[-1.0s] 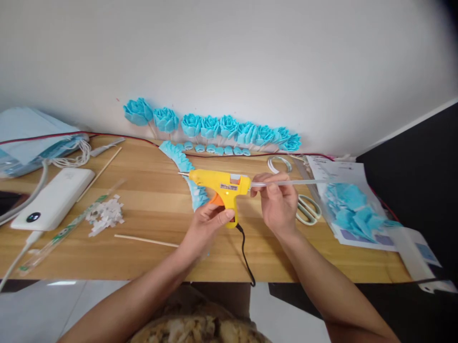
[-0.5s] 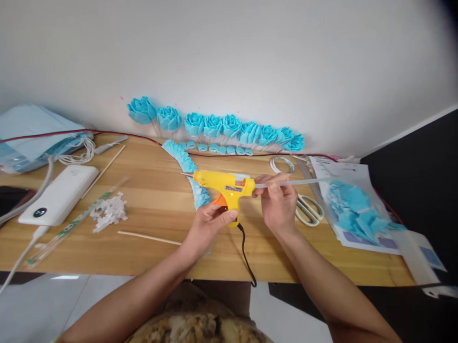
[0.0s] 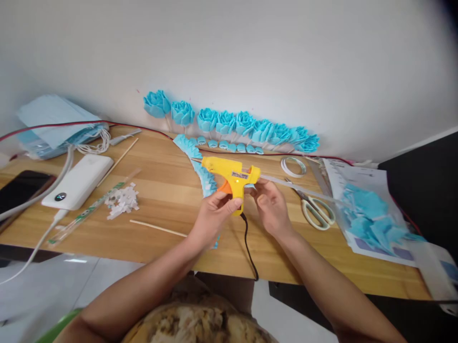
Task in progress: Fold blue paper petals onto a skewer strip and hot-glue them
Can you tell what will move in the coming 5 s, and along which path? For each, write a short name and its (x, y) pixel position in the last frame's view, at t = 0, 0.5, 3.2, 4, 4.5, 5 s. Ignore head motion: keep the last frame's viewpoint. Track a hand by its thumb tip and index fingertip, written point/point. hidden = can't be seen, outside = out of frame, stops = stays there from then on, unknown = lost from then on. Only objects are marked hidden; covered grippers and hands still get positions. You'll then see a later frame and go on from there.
yellow hot glue gun: (233, 175) (256, 187) (247, 194) (245, 192) (237, 182) (240, 181)
long translucent glue stick: (301, 189) (316, 223) (308, 199) (306, 201) (294, 198) (298, 196)
left hand: (247, 200)/(246, 190) (262, 214)/(258, 214) unknown
right hand: (258, 196)/(248, 180) (250, 201)/(234, 195) (248, 200)/(237, 210) (244, 198)/(234, 201) (236, 187)/(228, 195) (238, 185)/(230, 191)

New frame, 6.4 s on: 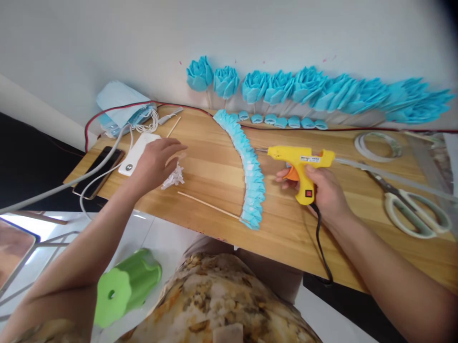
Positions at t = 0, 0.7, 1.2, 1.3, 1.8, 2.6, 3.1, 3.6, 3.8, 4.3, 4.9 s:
yellow hot glue gun: (301, 160) (300, 160) (300, 160) (299, 160) (301, 157) (314, 156) (313, 158) (310, 159) (308, 160) (301, 166) (296, 180)
long translucent glue stick: (397, 179) (390, 178) (392, 178) (395, 179) (412, 168) (424, 179) (425, 181) (414, 180) (413, 178) (420, 182) outside
left hand: (178, 158)/(186, 148) (156, 167)/(157, 170) (154, 180)/(161, 177) (154, 181)/(162, 185) (208, 216)/(211, 228) (214, 213)/(224, 219) (213, 213)/(223, 218) (213, 212)/(223, 218) (213, 211)/(223, 217) (214, 212)/(223, 216) (445, 269)/(437, 271)
right hand: (301, 164)/(285, 172) (301, 163)/(285, 167) (301, 162)/(285, 167) (301, 163)/(286, 166) (296, 160)/(285, 164) (317, 158)/(296, 171) (316, 160)/(298, 171) (310, 160)/(293, 173) (309, 162)/(290, 175) (302, 174)/(282, 179) (286, 191)/(285, 169)

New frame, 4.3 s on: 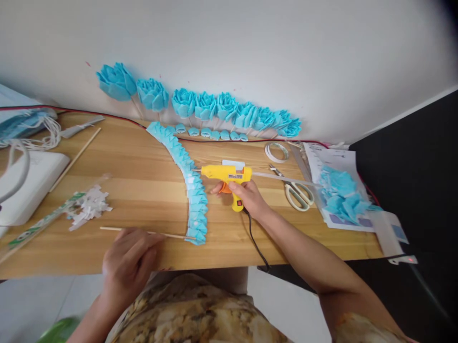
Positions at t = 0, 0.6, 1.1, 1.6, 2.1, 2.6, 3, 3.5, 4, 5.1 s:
yellow hot glue gun: (228, 176) (226, 189) (224, 190) (232, 185) (231, 187) (224, 193) (203, 182) (213, 189) (216, 190) (209, 180)
long translucent glue stick: (290, 180) (312, 260) (312, 276) (319, 213) (310, 197) (316, 205) (328, 199) (342, 216) (344, 200) (309, 186)
left hand: (151, 241)/(163, 241) (298, 243)/(303, 239) (289, 230)/(304, 251) (263, 232)/(272, 241) (226, 208)/(222, 197) (241, 211)/(238, 202) (226, 203)/(223, 198) (232, 211)/(229, 206) (235, 211)/(233, 208) (226, 206)/(227, 201)
right hand: (229, 183)/(216, 189) (220, 200)/(216, 181) (219, 204)/(216, 180) (228, 197)/(215, 193) (233, 196)/(216, 196) (232, 209)/(214, 202) (254, 200)/(250, 175) (261, 200)/(255, 194) (263, 192)/(257, 197) (255, 182)/(253, 181)

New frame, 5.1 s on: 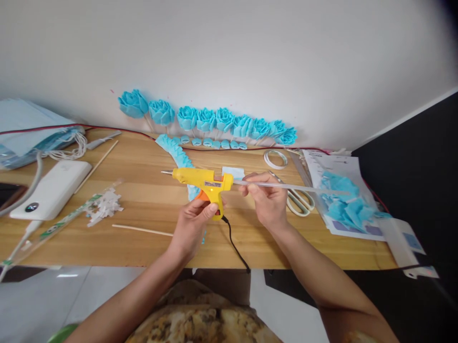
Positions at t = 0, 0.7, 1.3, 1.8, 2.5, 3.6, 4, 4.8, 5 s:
yellow hot glue gun: (206, 182) (208, 179) (238, 179) (230, 186) (229, 216) (229, 218) (229, 218) (228, 221) (230, 223)
long translucent glue stick: (293, 187) (284, 191) (297, 199) (294, 204) (286, 201) (278, 199) stops
left hand: (220, 205)/(222, 202) (220, 201)/(222, 198) (239, 220)/(239, 210) (151, 237)/(161, 228) (162, 236)/(169, 229) (163, 235)/(165, 230) (162, 235)/(165, 230) (161, 235)/(165, 235) (162, 235)/(165, 236)
right hand: (246, 184)/(245, 183) (242, 193)/(236, 175) (237, 188)/(221, 185) (226, 195)/(218, 196) (229, 226)/(221, 230) (227, 227)/(225, 231) (226, 228)/(232, 234) (229, 234)/(214, 222) (233, 237)/(212, 218)

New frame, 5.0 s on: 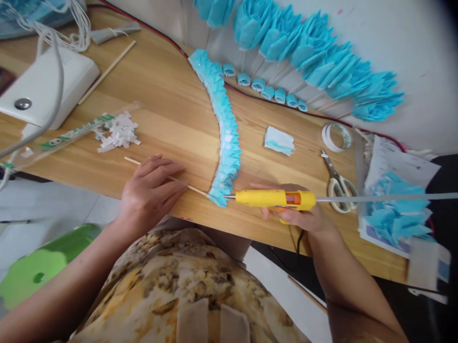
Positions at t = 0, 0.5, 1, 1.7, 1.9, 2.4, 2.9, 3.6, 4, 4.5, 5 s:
yellow hot glue gun: (276, 199) (265, 199) (264, 199) (264, 200) (279, 203) (281, 170) (280, 175) (270, 181) (270, 181) (271, 182) (277, 174)
long translucent glue stick: (386, 198) (371, 203) (372, 205) (374, 206) (387, 195) (422, 181) (407, 178) (407, 187) (409, 187) (420, 192) (415, 195)
right hand: (277, 217)/(248, 185) (263, 214)/(241, 188) (259, 213)/(240, 189) (261, 213)/(243, 191) (280, 219)/(254, 193) (279, 180)/(257, 175) (282, 183)/(253, 173) (267, 191)/(247, 177) (266, 190)/(248, 180) (268, 195)/(251, 177) (277, 184)/(258, 188)

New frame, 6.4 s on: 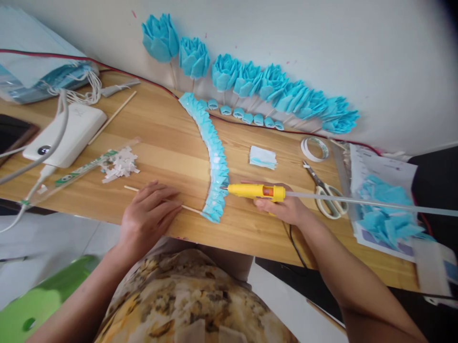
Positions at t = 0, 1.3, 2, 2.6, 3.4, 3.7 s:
yellow hot glue gun: (258, 192) (258, 186) (257, 187) (259, 187) (268, 180) (268, 179)
long translucent glue stick: (371, 203) (366, 208) (368, 211) (371, 212) (360, 188) (359, 188)
right hand: (252, 201)/(240, 190) (252, 194)/(240, 188) (249, 194)/(239, 186) (253, 196)/(252, 198) (268, 184)/(255, 190) (270, 184)/(256, 191)

